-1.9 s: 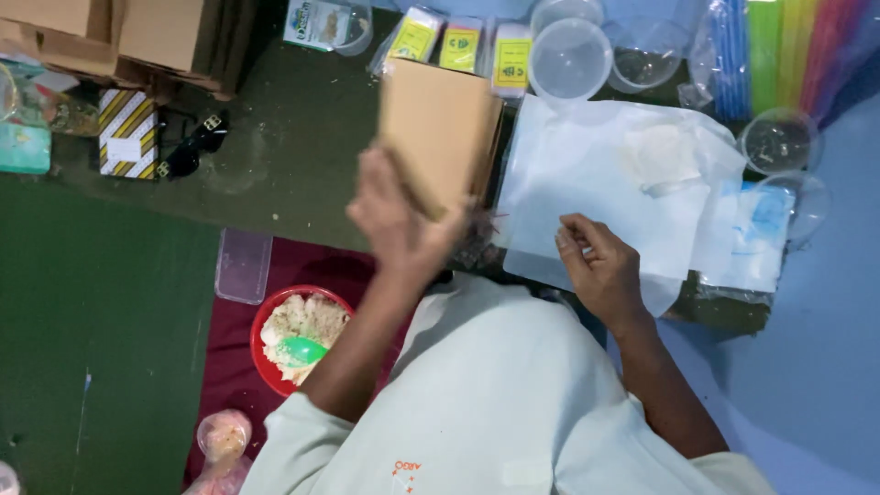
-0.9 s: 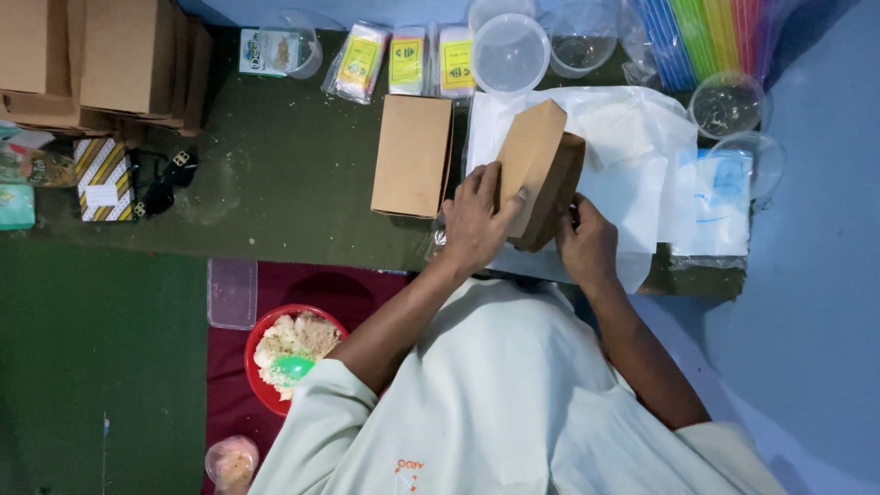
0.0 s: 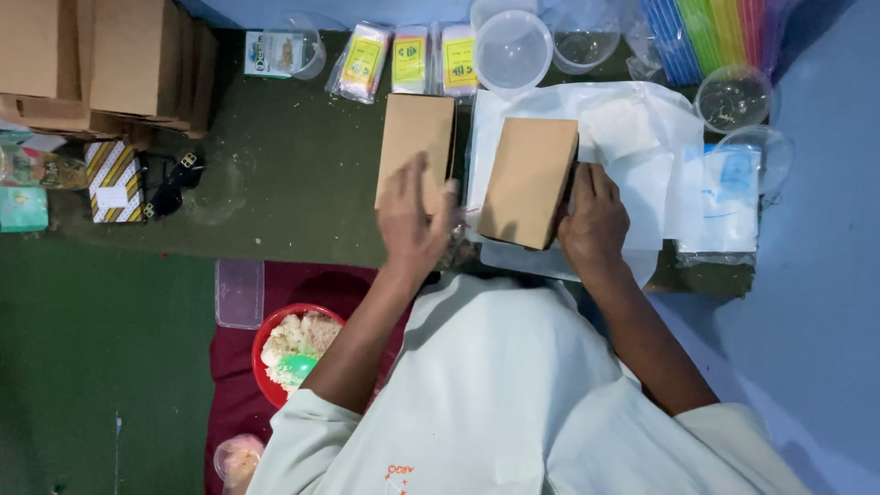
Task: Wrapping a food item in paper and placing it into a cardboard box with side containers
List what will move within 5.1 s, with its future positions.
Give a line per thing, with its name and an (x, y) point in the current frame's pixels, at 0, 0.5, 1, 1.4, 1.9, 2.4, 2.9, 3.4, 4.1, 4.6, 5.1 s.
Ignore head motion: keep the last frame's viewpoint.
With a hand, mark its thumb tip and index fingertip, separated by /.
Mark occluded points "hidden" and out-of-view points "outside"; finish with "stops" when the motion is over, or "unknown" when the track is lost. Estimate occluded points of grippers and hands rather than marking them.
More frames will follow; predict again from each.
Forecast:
brown cardboard clamshell box: (529, 182) (537, 178) (543, 180) (527, 189) (503, 187) (493, 189) (490, 187) (489, 187) (489, 188) (501, 187) (499, 185)
white paper-wrapped food parcel: (623, 129) (623, 129) (623, 129) (623, 129) (623, 129) (623, 129) (626, 134) (632, 144) (652, 134) (532, 151) (532, 151)
left hand: (453, 188)/(428, 154) (516, 192)/(500, 173) (514, 188)/(495, 165) (467, 196)/(444, 161) (429, 189)/(420, 178) (419, 193)/(416, 205) (416, 194)/(410, 183) (415, 195)/(414, 201) (418, 200)/(407, 187) (434, 206)/(423, 190) (428, 202)/(421, 187)
right hand: (568, 218)/(579, 166) (564, 197)/(571, 165) (506, 223)/(514, 173) (560, 187)/(577, 157) (577, 168)/(582, 142) (622, 149)/(606, 95) (614, 159)/(614, 114) (616, 170)/(618, 124) (625, 151)/(663, 111) (513, 148)/(550, 130) (530, 157)/(557, 141)

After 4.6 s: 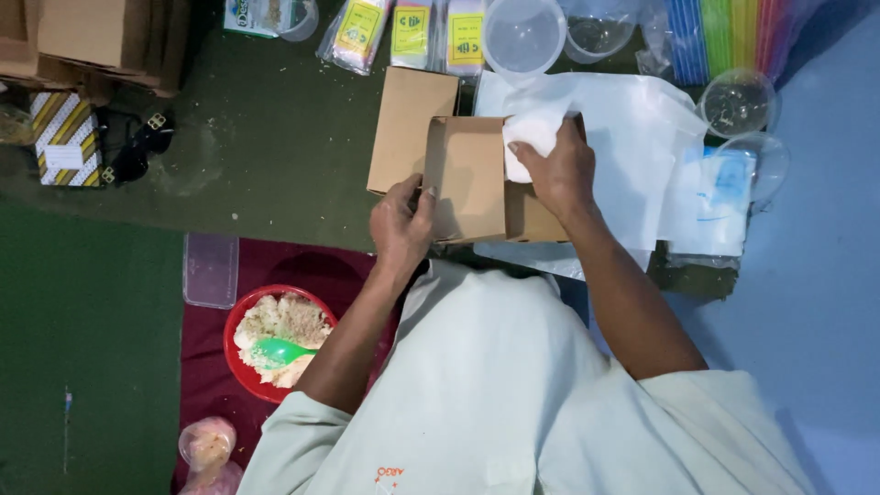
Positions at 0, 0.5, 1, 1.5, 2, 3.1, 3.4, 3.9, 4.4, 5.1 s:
brown cardboard clamshell box: (503, 179) (502, 177) (501, 176) (503, 176) (504, 178) (504, 176) (503, 174) (502, 177) (500, 173) (506, 158)
white paper-wrapped food parcel: (536, 143) (533, 141) (525, 144) (528, 148) (528, 161) (527, 160) (530, 155) (537, 152) stops
left hand: (432, 194)/(421, 176) (426, 189)/(418, 173) (429, 190)/(419, 172) (429, 192)/(421, 175) (427, 194)/(419, 176) (429, 192)/(421, 175) (430, 188)/(423, 171) (418, 186)/(417, 168) (423, 192)/(417, 172) (392, 180)/(384, 174)
right hand: (518, 138)/(556, 122) (533, 148)/(561, 134) (519, 172)/(529, 121) (524, 192)/(528, 129) (520, 197)/(530, 135) (526, 187)/(526, 137) (531, 191)/(530, 140) (558, 188)/(596, 136) (573, 193)/(576, 204) (585, 194)/(587, 189)

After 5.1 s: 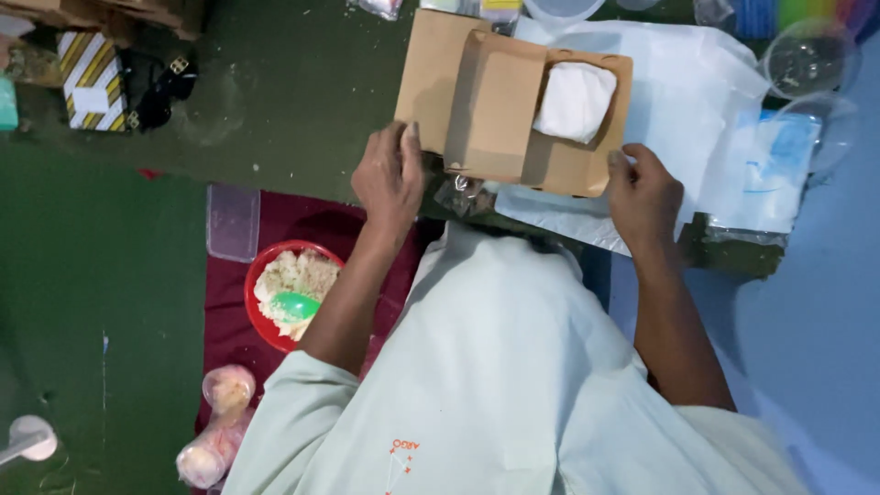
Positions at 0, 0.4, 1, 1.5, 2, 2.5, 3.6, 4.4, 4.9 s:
small zip bag of dark side dish: (461, 194) (461, 194) (471, 192) (468, 191) (500, 201) (562, 157) (541, 149) stops
small zip bag of light brown side dish: (483, 202) (483, 202) (483, 202) (483, 202) (483, 202) (483, 202) (469, 190) (474, 191) (484, 196)
left hand: (414, 130)/(406, 124) (447, 199)/(427, 193) (473, 217)/(459, 178) (458, 207)/(461, 190) (491, 212)/(498, 208) (464, 208)/(462, 191) (461, 207)/(448, 196) (467, 208)/(461, 199) (482, 216)/(475, 197)
right hand: (621, 155)/(623, 150) (596, 188)/(602, 175) (596, 187)/(599, 181) (569, 189)/(564, 180) (494, 211)/(500, 165) (570, 152)/(594, 108) (545, 169)/(553, 150) (488, 201)/(495, 196) (495, 188)/(490, 188)

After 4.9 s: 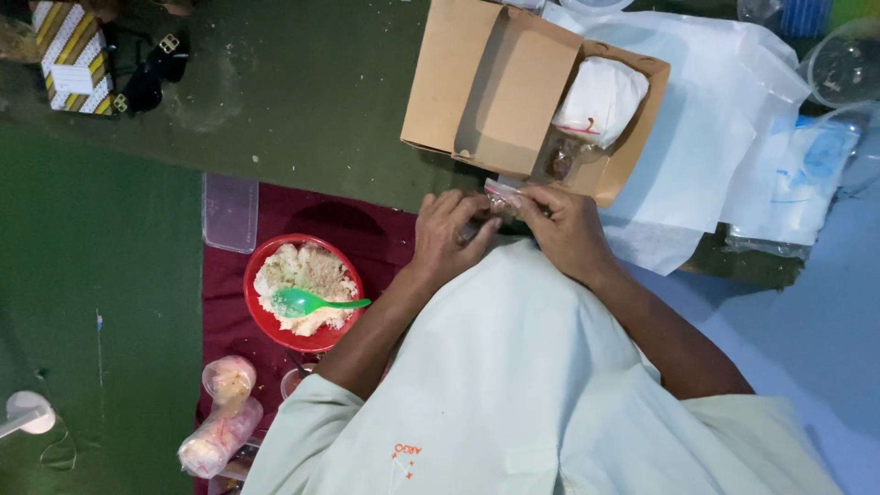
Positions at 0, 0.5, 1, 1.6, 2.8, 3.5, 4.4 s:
brown cardboard clamshell box: (558, 107) (558, 107) (558, 107) (560, 113) (605, 122) stops
small zip bag of light brown side dish: (502, 201) (607, 162) (588, 168) (594, 168) hidden hidden hidden
left hand: (499, 222)/(493, 203) (490, 216)/(485, 196) (472, 192)/(462, 175) (481, 169)/(454, 134) (558, 204)/(550, 131) (575, 196)/(559, 128) (582, 177)/(555, 124)
right hand: (516, 195)/(510, 194) (624, 146)/(615, 151) (612, 157)/(614, 152) (636, 153)/(649, 127) (642, 132)/(659, 115) (635, 114)/(671, 63) (621, 187)/(647, 156)

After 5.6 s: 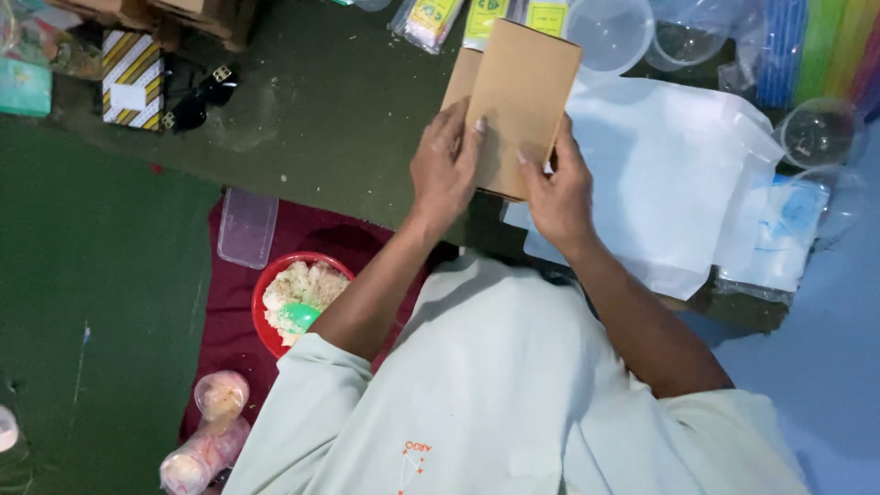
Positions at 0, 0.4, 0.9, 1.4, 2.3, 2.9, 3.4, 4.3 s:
brown cardboard clamshell box: (520, 110) (486, 104) (484, 114) (477, 115) (465, 113) stops
small clear plastic cup: (832, 203) (832, 203) (832, 203) (832, 203) (815, 204) (633, 219) (426, 289) (386, 263)
left hand: (480, 121)/(470, 97) (438, 115)/(438, 95) (440, 117)/(421, 105) (440, 107)/(434, 106) (418, 197)/(424, 202) (458, 260)/(460, 263) (404, 289)/(411, 272) (453, 388)/(456, 392)
right hand: (521, 153)/(563, 107) (490, 146)/(527, 105) (487, 152)/(528, 113) (484, 162)/(501, 145) (809, 227)/(761, 237) (647, 233)/(650, 238) (445, 279)/(443, 270) (384, 244)/(368, 240)

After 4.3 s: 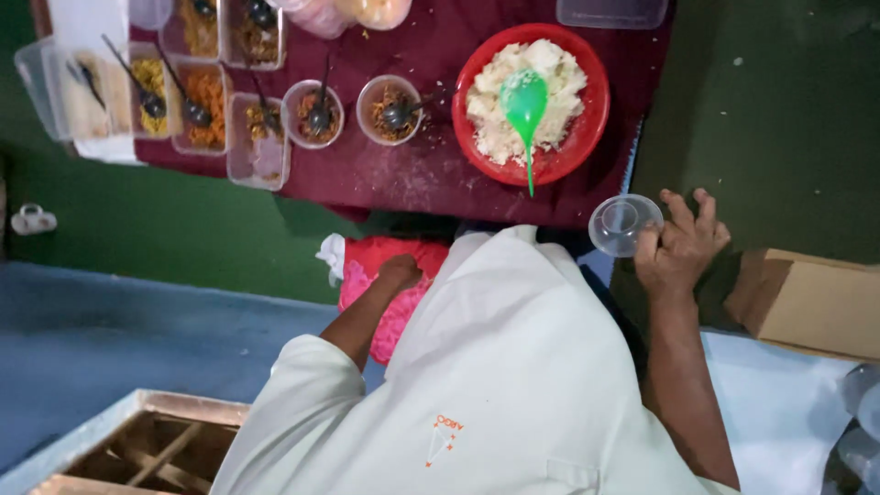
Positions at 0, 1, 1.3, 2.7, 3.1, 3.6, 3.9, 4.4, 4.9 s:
small clear plastic cup: (624, 226) (613, 227) (514, 258) (460, 206) (465, 211) (469, 213) (470, 212) (464, 199) (464, 197)
left hand: (420, 269)/(412, 268) (414, 252)/(415, 255) (467, 237)/(460, 230) (395, 217)/(372, 196) (398, 220)/(372, 179) (397, 220)/(372, 178) (392, 218)/(373, 179) (382, 206)/(378, 168) (365, 200)/(361, 186)
right hand: (657, 226)/(656, 204) (648, 227)/(646, 220) (536, 245)/(542, 247) (480, 192)/(492, 201) (483, 194)/(497, 205) (485, 195)/(499, 206) (486, 195)/(497, 205) (484, 192)/(487, 188) (489, 194)/(494, 195)

